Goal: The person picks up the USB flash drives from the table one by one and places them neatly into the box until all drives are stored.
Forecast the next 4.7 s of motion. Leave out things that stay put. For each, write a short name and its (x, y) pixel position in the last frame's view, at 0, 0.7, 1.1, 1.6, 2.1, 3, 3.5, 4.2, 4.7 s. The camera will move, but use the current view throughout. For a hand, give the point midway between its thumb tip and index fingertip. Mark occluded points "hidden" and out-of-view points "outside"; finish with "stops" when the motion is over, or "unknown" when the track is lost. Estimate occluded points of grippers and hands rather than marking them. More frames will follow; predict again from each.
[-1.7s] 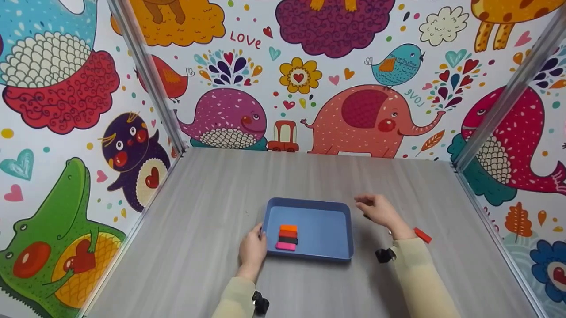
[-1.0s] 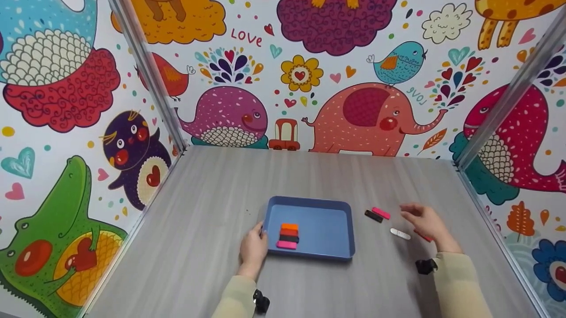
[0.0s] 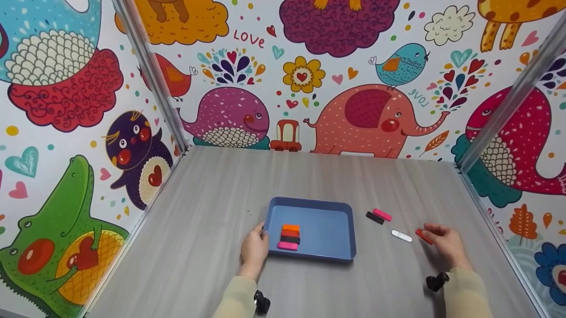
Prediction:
red USB flash drive: (424, 236) (423, 235) (423, 234) (422, 233) (422, 233) (422, 233) (421, 228) (414, 216) (402, 208)
right hand: (424, 233) (421, 238) (420, 238) (421, 238) (421, 238) (420, 238) (420, 233) (412, 222) (400, 214)

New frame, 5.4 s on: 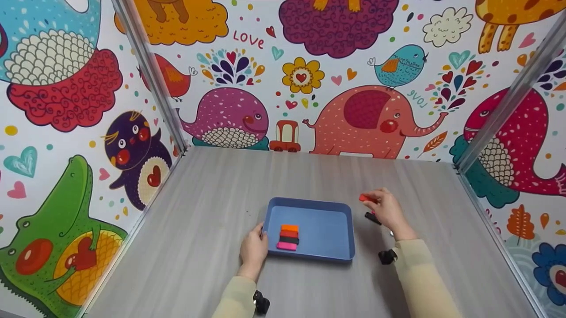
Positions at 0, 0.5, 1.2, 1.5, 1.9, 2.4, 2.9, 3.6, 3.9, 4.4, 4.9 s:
red USB flash drive: (365, 199) (339, 197) (306, 201) (296, 209) (291, 217) (288, 221) stops
right hand: (363, 202) (336, 202) (304, 205) (294, 214) (289, 221) stops

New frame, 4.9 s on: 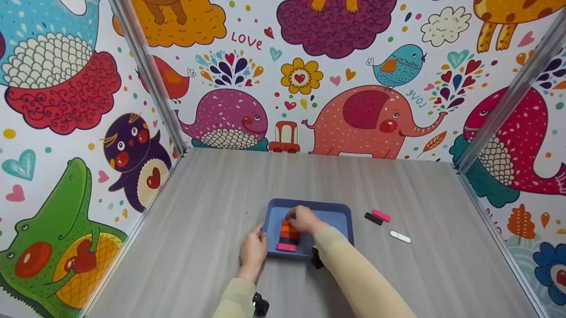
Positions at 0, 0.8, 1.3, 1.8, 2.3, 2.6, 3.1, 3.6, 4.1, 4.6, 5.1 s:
right hand: (288, 224) (300, 220) (312, 216) (330, 212) (344, 212) (352, 211) (371, 214) (387, 219) (398, 229) (397, 236) (396, 240)

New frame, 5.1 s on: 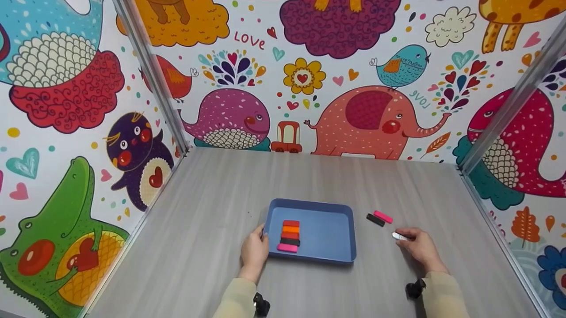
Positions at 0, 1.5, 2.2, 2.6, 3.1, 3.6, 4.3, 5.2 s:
white USB flash drive: (400, 237) (398, 236) (399, 236) (397, 234) (397, 230) (391, 223) (374, 213) (343, 203)
right hand: (398, 242) (398, 242) (398, 241) (397, 238) (397, 235) (393, 228) (374, 217) (342, 207)

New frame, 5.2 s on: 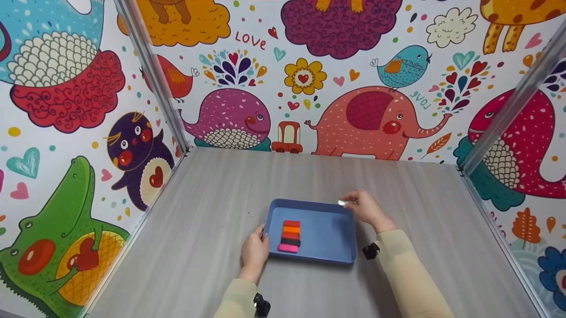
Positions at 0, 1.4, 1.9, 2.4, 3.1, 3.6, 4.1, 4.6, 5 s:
white USB flash drive: (344, 203) (301, 207) (292, 211) (291, 216) stops
right hand: (343, 207) (299, 212) (290, 216) stops

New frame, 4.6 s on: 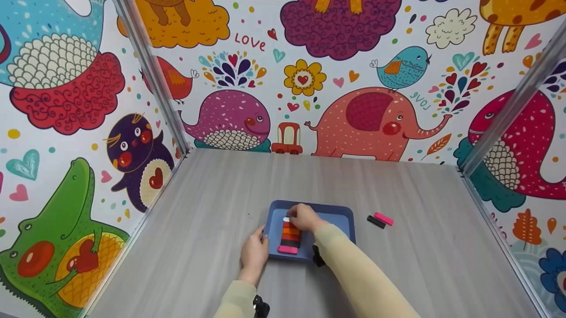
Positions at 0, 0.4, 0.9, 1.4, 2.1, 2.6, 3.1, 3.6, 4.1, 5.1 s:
right hand: (288, 221) (290, 221) (292, 220) (299, 221) (318, 218) (329, 215) (346, 211) (362, 211) (374, 218) (370, 230)

